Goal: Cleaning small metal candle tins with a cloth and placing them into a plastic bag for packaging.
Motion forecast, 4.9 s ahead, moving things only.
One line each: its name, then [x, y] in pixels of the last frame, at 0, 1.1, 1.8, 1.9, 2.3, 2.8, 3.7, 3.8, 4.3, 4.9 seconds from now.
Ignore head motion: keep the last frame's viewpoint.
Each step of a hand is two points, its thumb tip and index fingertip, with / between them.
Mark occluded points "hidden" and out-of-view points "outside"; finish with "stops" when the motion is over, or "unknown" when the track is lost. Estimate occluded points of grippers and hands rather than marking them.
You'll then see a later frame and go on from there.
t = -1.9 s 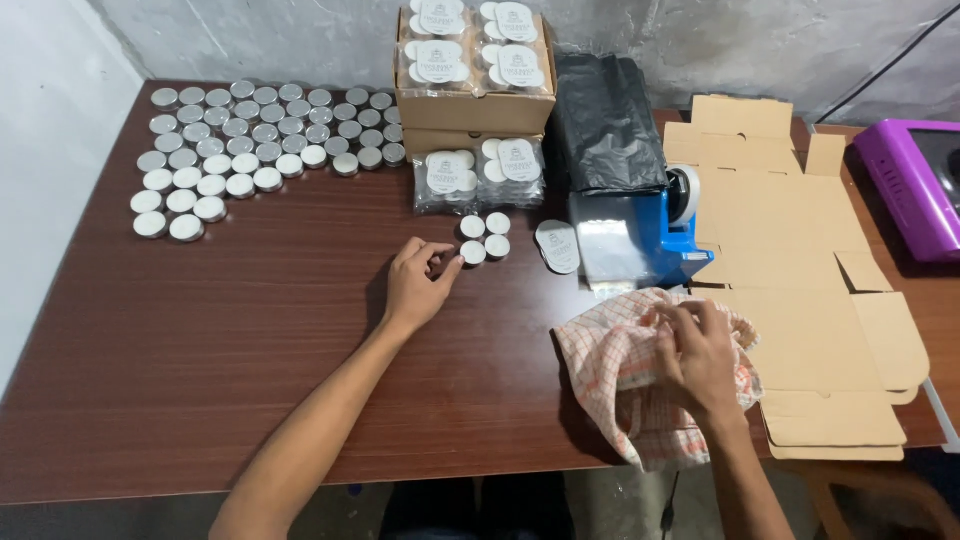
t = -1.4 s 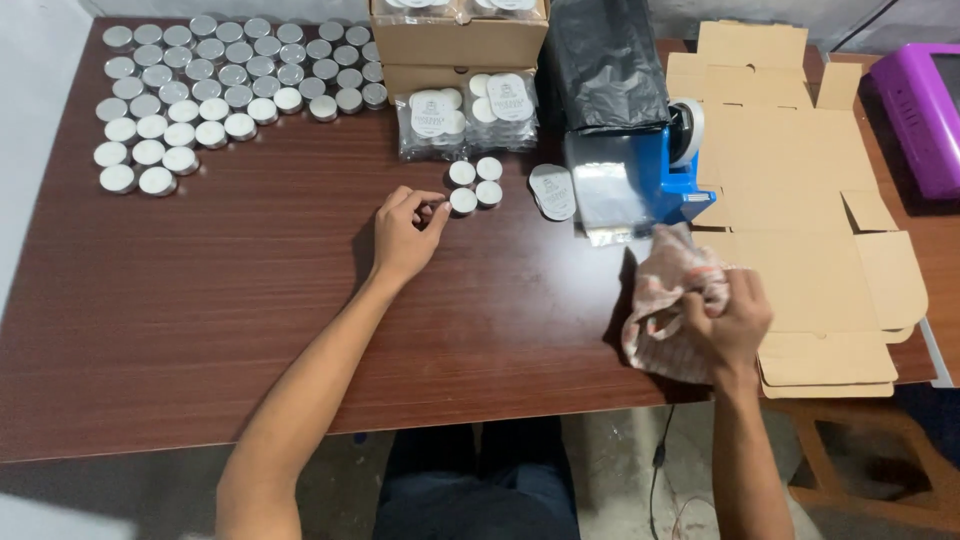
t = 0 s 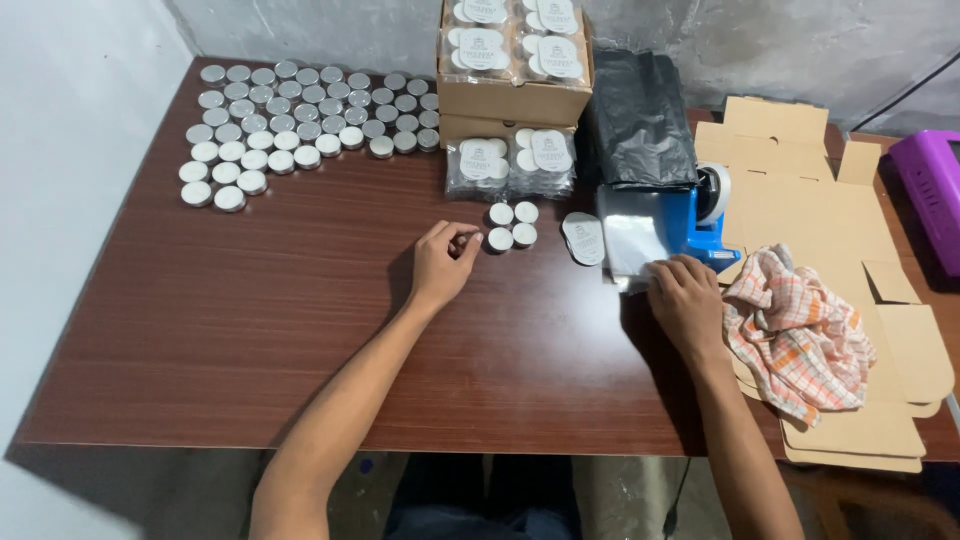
clear plastic bag: [636, 247] [555, 329] [512, 289] [499, 281] [462, 244] [442, 227] [462, 241] [463, 241] [473, 249] [500, 259]
white tealight candle tin: [523, 234] [523, 234] [523, 234] [523, 234] [523, 234] [525, 233] [529, 246] [527, 251] [529, 259] [497, 278]
left hand: [479, 237]/[477, 231] [469, 233]/[473, 227] [455, 277]/[491, 246] [471, 278]/[483, 239] [459, 252]/[464, 234] [433, 229]/[437, 228] [454, 243]/[457, 241] [455, 243]/[458, 242] [465, 253]/[468, 245] [485, 269]/[493, 253]
right hand: [653, 279]/[650, 268] [590, 309]/[601, 283] [557, 285]/[568, 280] [538, 271]/[547, 267] [500, 249]/[509, 249] [523, 246]/[538, 229] [526, 265]/[532, 229] [523, 270]/[528, 234] [532, 278]/[529, 239] [526, 274]/[521, 227]

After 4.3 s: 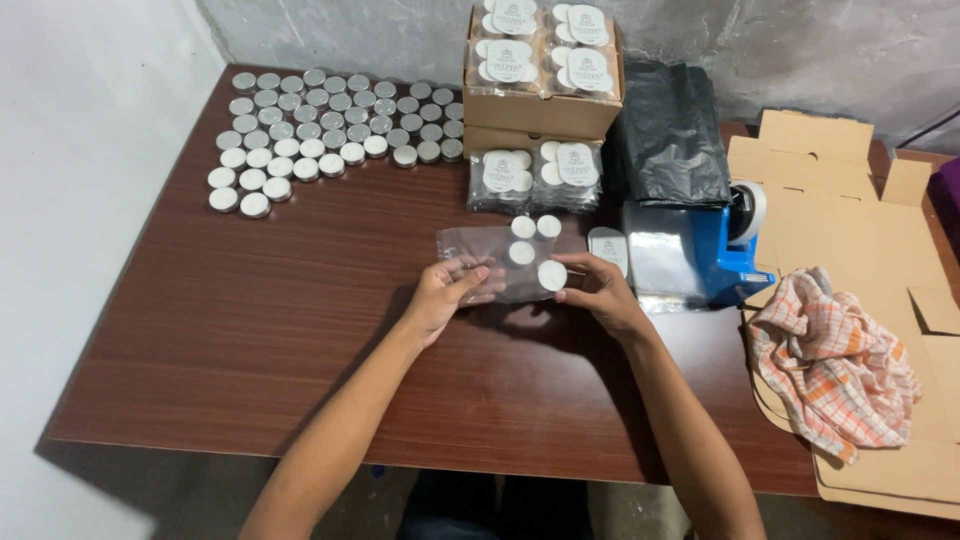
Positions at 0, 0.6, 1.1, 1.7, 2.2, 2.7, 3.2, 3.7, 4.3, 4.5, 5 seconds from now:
clear plastic bag: [495, 266] [522, 277] [491, 252] [497, 247] [512, 261] [522, 274] [530, 288] [534, 295] [490, 248] [489, 246] [498, 255]
white tealight candle tin: [552, 276] [518, 295] [479, 282] [483, 279] [489, 286] [496, 296] [502, 307] [506, 313] [473, 276] [471, 275] [479, 286]
white tealight candle tin: [521, 252] [521, 252] [521, 252] [535, 270] [600, 248] [579, 270] [552, 289] [524, 293] [459, 250] [458, 250] [470, 258]
white tealight candle tin: [549, 226] [549, 226] [549, 226] [549, 226] [549, 226] [549, 226] [549, 226] [549, 226] [549, 226] [550, 229] [560, 269]
left hand: [486, 269]/[490, 261] [506, 287]/[515, 270] [479, 268]/[494, 253] [489, 269]/[493, 256] [499, 282]/[504, 251] [506, 298]/[515, 264] [512, 313]/[523, 279] [515, 316]/[523, 292] [469, 254]/[484, 245] [465, 248]/[487, 240] [478, 258]/[498, 254]
right hand: [554, 296]/[552, 257] [548, 294]/[545, 245] [549, 268]/[546, 250] [534, 286]/[548, 263] [589, 267]/[602, 234] [581, 292]/[576, 255] [557, 310]/[546, 271] [545, 308]/[537, 301] [565, 270]/[556, 234] [559, 275]/[551, 240] [564, 288]/[572, 262]

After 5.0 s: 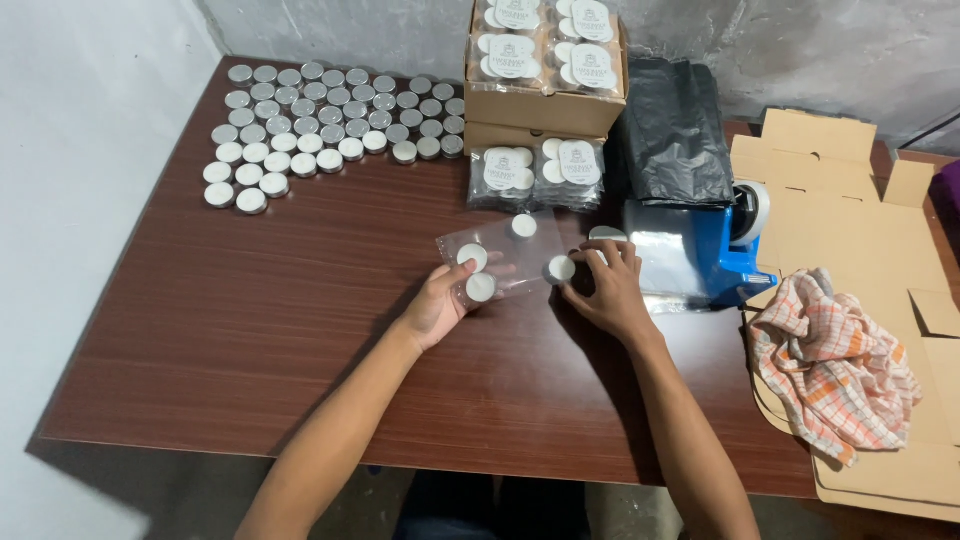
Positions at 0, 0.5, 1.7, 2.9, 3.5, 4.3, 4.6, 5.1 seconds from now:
clear plastic bag: [499, 255] [516, 269] [465, 238] [510, 265] [534, 296] [520, 266] [550, 289] [534, 293]
white tealight candle tin: [480, 287] [489, 294] [447, 265] [480, 291] [502, 316] [502, 300] [544, 313] [520, 320]
white tealight candle tin: [471, 258] [483, 264] [434, 237] [475, 261] [503, 286] hidden hidden [524, 297]
white tealight candle tin: [561, 268] [580, 263] [469, 252] [508, 287] [532, 315] [525, 291] [571, 307] [549, 320]
white tealight candle tin: [523, 225] [523, 225] [523, 225] [589, 260] [532, 285] [512, 270] [568, 293] [553, 297]
left hand: [479, 259]/[500, 254] [492, 264]/[511, 262] [443, 237]/[463, 228] [483, 264]/[503, 256] [518, 302]/[525, 292] [494, 274]/[505, 262] [516, 288]/[517, 272] [510, 281]/[516, 271]
right hand: [566, 288]/[574, 262] [575, 283]/[582, 250] [551, 251]/[542, 229] [586, 278]/[595, 249] [544, 298]/[536, 268] [544, 280]/[547, 273] [559, 269]/[560, 263] [560, 269]/[558, 264]

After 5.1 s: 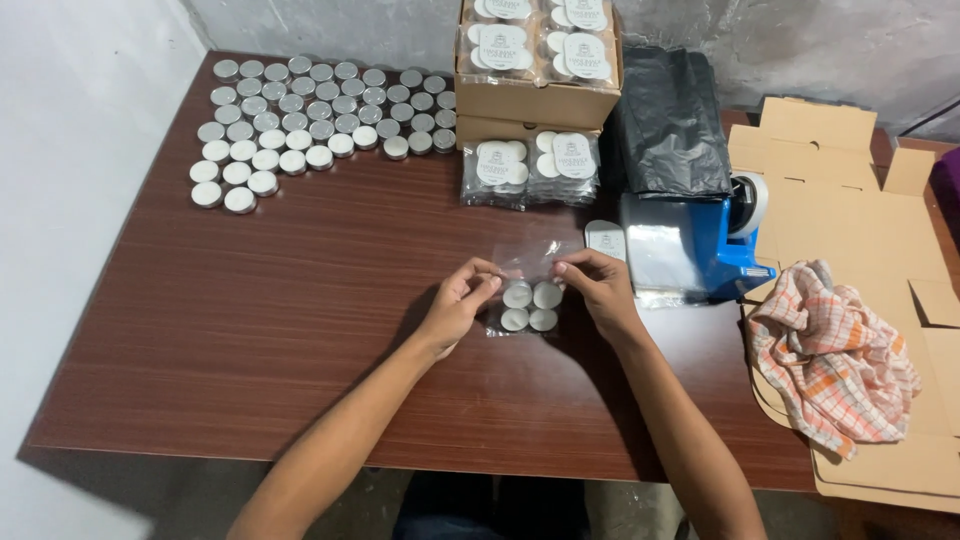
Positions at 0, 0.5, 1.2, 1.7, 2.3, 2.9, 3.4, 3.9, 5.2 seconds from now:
white printed paper label: [605, 240] [605, 240] [605, 240] [609, 244] [610, 211] [548, 267] [533, 298] [532, 305] hidden
left hand: [504, 279]/[509, 270] [513, 284]/[527, 283] [512, 275]/[533, 269] [519, 269]/[540, 267] [512, 291]/[535, 274] [516, 293]/[535, 280] [514, 285]/[527, 268] [509, 282]/[532, 269] [510, 286]/[513, 289]
right hand: [555, 267]/[553, 261] [557, 267]/[556, 268] [605, 239]/[603, 222] [607, 268]/[615, 226] [633, 203]/[640, 190] [567, 254]/[566, 239] [549, 288]/[547, 286] [554, 279]/[564, 273] [582, 276]/[580, 288]

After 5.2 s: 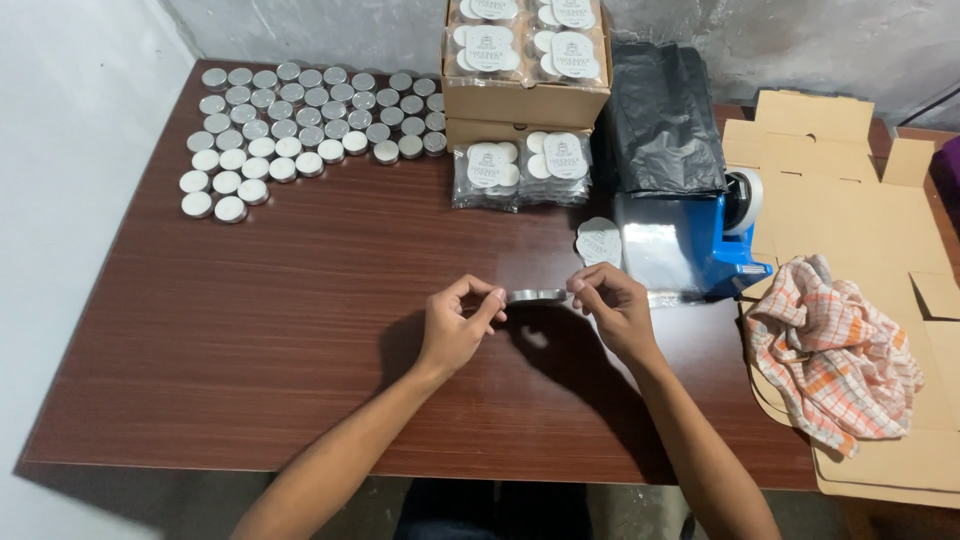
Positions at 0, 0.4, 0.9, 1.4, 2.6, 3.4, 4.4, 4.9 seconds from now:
clear plastic bag: [537, 297] [534, 308] [541, 332] [541, 327] [516, 316] [520, 320] [543, 358] [546, 360]
left hand: [501, 294]/[504, 297] [500, 296]/[498, 312] [515, 331]/[495, 303] [522, 336]/[523, 300] [498, 330]/[507, 310] [505, 334]/[508, 317] [539, 381]/[542, 372] [530, 363]/[540, 365]
right hand: [573, 282]/[571, 294] [569, 288]/[560, 292] [556, 346]/[559, 330] [554, 334]/[553, 318] [749, 256]/[748, 258] [745, 281]/[741, 281] [550, 351]/[548, 347] [554, 343]/[547, 342]

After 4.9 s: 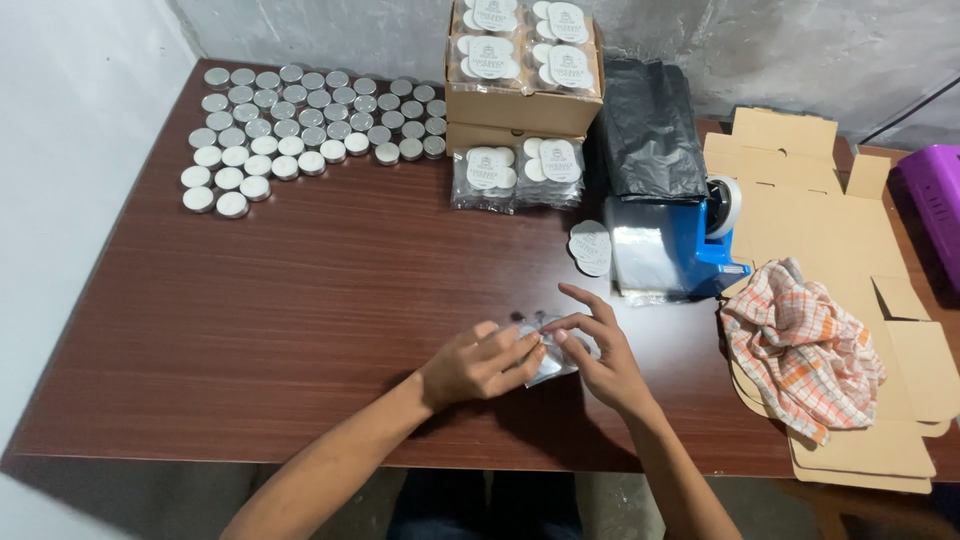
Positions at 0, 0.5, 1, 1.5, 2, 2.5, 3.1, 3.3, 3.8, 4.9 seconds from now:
orange and white checked cloth: [802, 348] [802, 348] [802, 348] [802, 348] [802, 348] [802, 339] [776, 359] [727, 385] [679, 382] [685, 379]
clear plastic bag: [546, 348] [494, 263] [479, 162] [488, 164] stops
white printed paper label: hidden [503, 262] [481, 161] [495, 163] stops
white tealight candle tin: [231, 202] [231, 202] [231, 202] [231, 202] [231, 202] [231, 202] [231, 202] [231, 202] [231, 202] [518, 277]
left hand: [531, 350]/[540, 352] [486, 269]/[477, 253] [458, 152]/[441, 151] [478, 156]/[440, 147] [438, 254]/[430, 242] [424, 259]/[426, 262] [377, 244]/[383, 249] [319, 217]/[311, 211] [257, 218]/[214, 216] [521, 294]/[517, 263]
right hand: [554, 331]/[546, 332] [555, 317]/[571, 279] [550, 318]/[557, 297] [547, 321]/[552, 305] [590, 324]/[589, 310] [796, 363]/[806, 361] [815, 376]/[816, 390] [655, 378]/[638, 357] [562, 292]/[556, 285] [530, 291]/[528, 261]

